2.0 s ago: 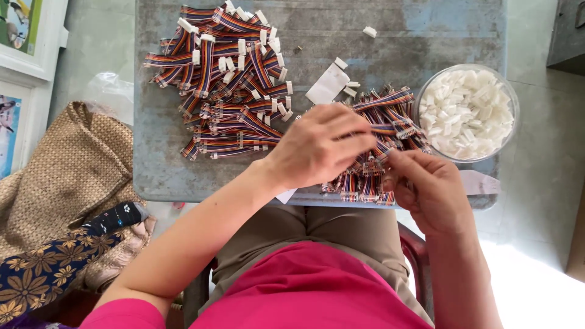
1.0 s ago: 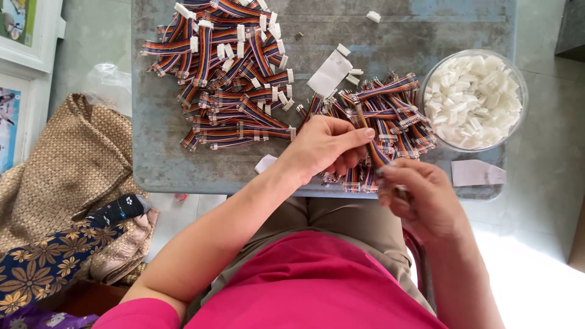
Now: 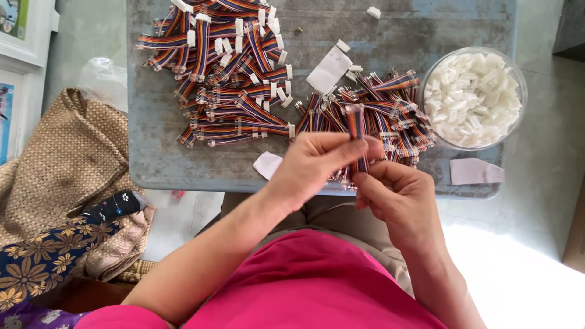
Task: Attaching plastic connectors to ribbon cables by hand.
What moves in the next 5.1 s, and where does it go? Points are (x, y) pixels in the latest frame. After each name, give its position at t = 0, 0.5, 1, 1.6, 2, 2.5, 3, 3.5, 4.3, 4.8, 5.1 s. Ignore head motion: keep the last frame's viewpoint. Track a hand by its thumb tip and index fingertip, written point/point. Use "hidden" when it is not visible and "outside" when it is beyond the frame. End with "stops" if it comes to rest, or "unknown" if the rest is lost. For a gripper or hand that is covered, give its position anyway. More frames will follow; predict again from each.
multicolored ribbon cable: (357, 142) (347, 194) (327, 191) (339, 163) (322, 193) (319, 186) (321, 175) (317, 185) (339, 174) (340, 176) (336, 168)
white plastic connector: hidden hidden hidden (383, 150) (355, 168) (351, 182) (348, 170) (350, 171) (350, 175) (349, 176) (350, 168)
left hand: (364, 147)/(378, 147) (367, 174)/(378, 180) (358, 169)/(367, 172) (340, 169)/(349, 176) (343, 187)/(353, 191) (349, 199)/(353, 205) (347, 188)/(348, 196) (338, 185)/(341, 189) (332, 181)/(340, 185) (332, 181)/(341, 186) (338, 172)/(341, 184)
right hand: (355, 176)/(354, 182) (382, 149)/(364, 152) (368, 155)/(353, 149) (377, 154)/(360, 137) (365, 168)/(342, 169) (352, 172)/(337, 170) (353, 167)/(347, 156) (354, 176)/(348, 160) (353, 181)/(351, 166) (352, 183)/(355, 171) (349, 175)/(353, 163)

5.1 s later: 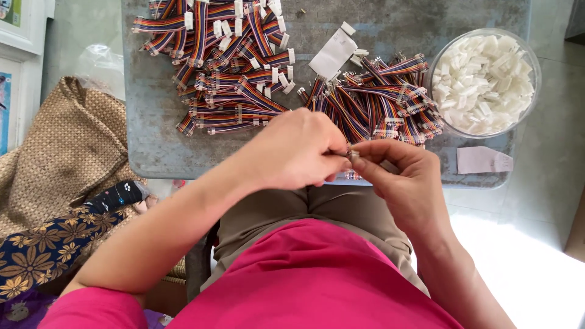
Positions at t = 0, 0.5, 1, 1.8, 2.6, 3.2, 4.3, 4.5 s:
multicolored ribbon cable: (338, 155) (341, 159) (338, 161) (329, 151) (320, 146) (303, 135) (273, 96) (267, 89)
multicolored ribbon cable: hidden hidden hidden hidden hidden hidden (374, 117) (362, 134)
white plastic connector: (353, 156) (353, 161) (350, 164) (348, 156) (340, 151) (323, 135) (299, 103) (294, 96)
left hand: (341, 160)/(344, 172) (333, 165)/(342, 170) (333, 165)/(344, 170) (332, 160)/(337, 171) (329, 157)/(327, 171) (309, 143)/(307, 153) (347, 94)/(353, 68) (362, 142)/(379, 133)
right hand: (352, 163)/(355, 150) (355, 166)/(354, 152) (354, 169)/(352, 154) (348, 164)/(351, 154) (339, 158)/(342, 148) (351, 150)/(350, 139) (404, 148)/(399, 154) (382, 156)/(369, 169)

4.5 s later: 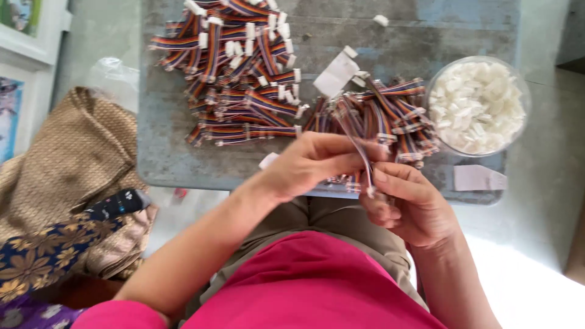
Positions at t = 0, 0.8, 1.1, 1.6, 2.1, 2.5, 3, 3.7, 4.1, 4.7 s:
multicolored ribbon cable: (360, 151) (341, 154) (340, 187) (338, 197) (334, 195) (329, 196) (336, 163) (332, 184) (330, 185) (314, 197)
white plastic connector: hidden hidden hidden hidden hidden hidden (371, 167) (359, 172) (359, 179) (358, 188)
left hand: (359, 158)/(376, 150) (345, 134)/(361, 129) (360, 174)/(367, 179) (364, 191)/(368, 196) (362, 193)/(366, 198) (357, 188)/(361, 192) (342, 167)/(350, 172) (344, 188)/(355, 193) (341, 189)/(347, 197) (336, 198)/(338, 205)
right hand: (378, 173)/(367, 185) (343, 189)/(333, 196) (370, 155)/(360, 160) (363, 162)/(353, 161) (366, 158)/(354, 164) (362, 159)/(352, 157) (373, 180)/(364, 139) (358, 183)/(344, 161) (354, 194)/(343, 171) (365, 197)/(355, 178)

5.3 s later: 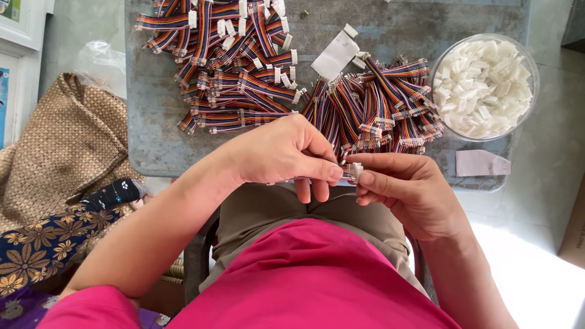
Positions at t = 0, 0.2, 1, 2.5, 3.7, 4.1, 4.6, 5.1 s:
multicolored ribbon cable: (311, 179) (341, 171) (339, 172) (312, 176) (317, 162) (317, 164) (322, 161) (331, 161)
white plastic connector: (356, 171) (356, 170) (352, 172) (351, 167) (349, 162) stops
left hand: (338, 177)/(339, 186) (337, 178)/(345, 185) (332, 178)/(342, 184) (338, 169)/(338, 184) (329, 167)/(324, 168) (331, 168)/(325, 168) (337, 160)/(335, 165) (338, 166)/(331, 172)
right hand: (366, 179)/(356, 159) (363, 178)/(356, 160) (356, 177)/(351, 162) (354, 171)/(347, 156) (354, 167)/(349, 153) (354, 167)/(349, 153) (355, 166)/(351, 153) (350, 166)/(347, 154)

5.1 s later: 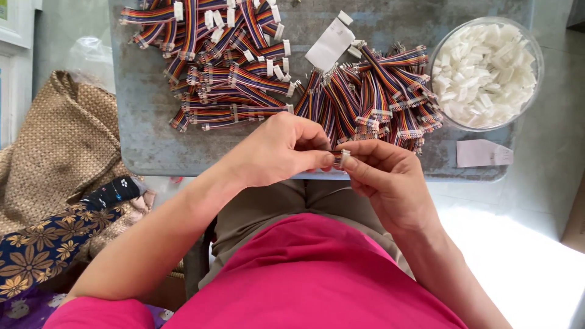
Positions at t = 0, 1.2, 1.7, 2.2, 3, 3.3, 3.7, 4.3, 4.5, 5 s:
multicolored ribbon cable: (327, 157) (315, 150) (321, 147) (330, 145) (274, 116) (252, 104) stops
multicolored ribbon cable: hidden hidden hidden hidden (374, 66) (377, 77) (357, 131) (355, 114) (351, 117) (338, 158)
white plastic connector: (345, 158) (338, 154) (338, 149) (343, 144) (288, 96) (267, 77) stops
left hand: (335, 162)/(328, 168) (330, 153)/(321, 165) (326, 152)/(319, 162) (319, 148)/(319, 148) (269, 73)/(263, 43) (343, 97)/(347, 91) (361, 97)/(369, 94) (358, 99)/(358, 102) (363, 141)/(372, 132) (362, 136)/(371, 141)
right hand: (347, 161)/(344, 148) (336, 157)/(338, 145) (334, 156)/(335, 145) (339, 149)/(340, 137) (375, 75)/(383, 70) (387, 85)/(382, 84) (367, 122)/(356, 132) (351, 151)/(341, 158) (346, 154)/(342, 166) (382, 134)/(371, 140)

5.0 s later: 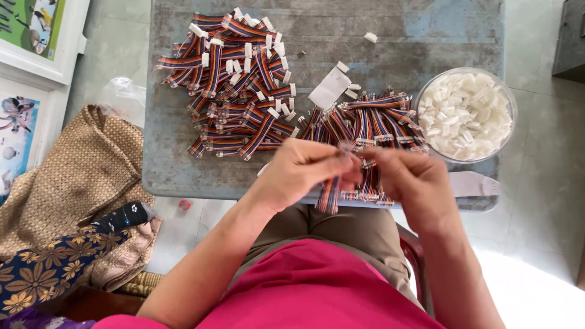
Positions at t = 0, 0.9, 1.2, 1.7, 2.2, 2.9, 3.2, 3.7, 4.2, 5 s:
multicolored ribbon cable: (333, 183) (331, 197) (331, 195) (329, 193) (322, 189) (321, 203) (314, 206) (313, 202) (314, 199) (324, 188)
white plastic connector: hidden hidden hidden hidden (373, 164) (354, 181) (356, 184) (357, 188) (355, 185) (360, 180)
left hand: (352, 163)/(360, 168) (356, 184)/(359, 190) (355, 179)/(361, 184) (352, 178)/(355, 183) (343, 174)/(349, 180) (352, 202)/(354, 207) (346, 205)/(347, 210) (345, 203)/(346, 207) (344, 194)/(347, 199) (346, 176)/(347, 188)
right hand: (372, 163)/(363, 168) (356, 158)/(348, 160) (361, 155)/(347, 163) (358, 158)/(347, 158) (365, 173)/(369, 146) (358, 194)/(350, 164) (365, 192)/(354, 178) (366, 193)/(355, 178) (356, 191)/(357, 177) (361, 184)/(357, 175)

